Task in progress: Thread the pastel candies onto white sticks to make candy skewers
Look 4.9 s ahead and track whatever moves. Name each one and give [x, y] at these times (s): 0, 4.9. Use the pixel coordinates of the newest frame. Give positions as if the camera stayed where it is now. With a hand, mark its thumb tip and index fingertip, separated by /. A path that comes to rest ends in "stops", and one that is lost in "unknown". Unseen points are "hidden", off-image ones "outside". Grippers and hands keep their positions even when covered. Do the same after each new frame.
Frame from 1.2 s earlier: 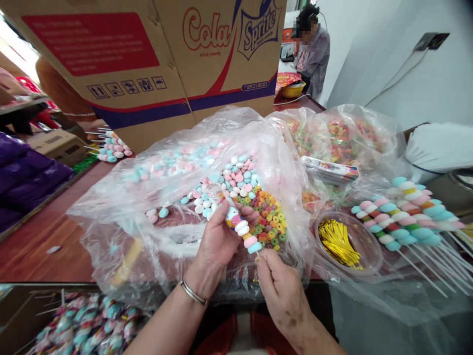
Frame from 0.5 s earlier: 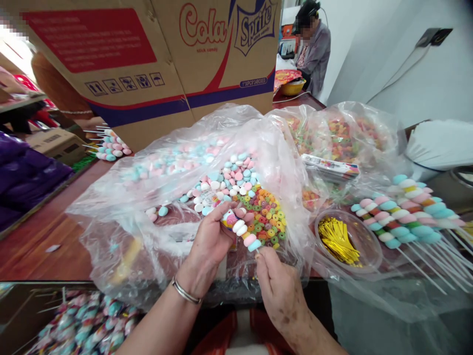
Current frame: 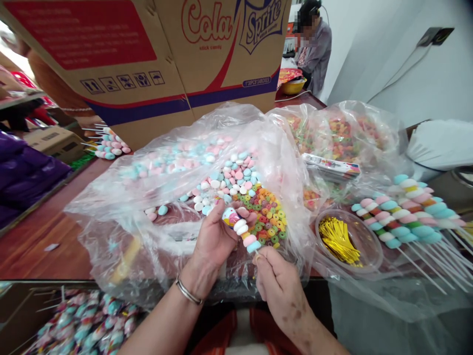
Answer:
pastel candy skewer on a white stick: [243, 232] [278, 249]
clear printed candy wrapper: [230, 215] [278, 246]
left hand: [225, 203]/[239, 205] [280, 206]/[267, 215]
right hand: [258, 257]/[256, 275] [306, 292]/[294, 291]

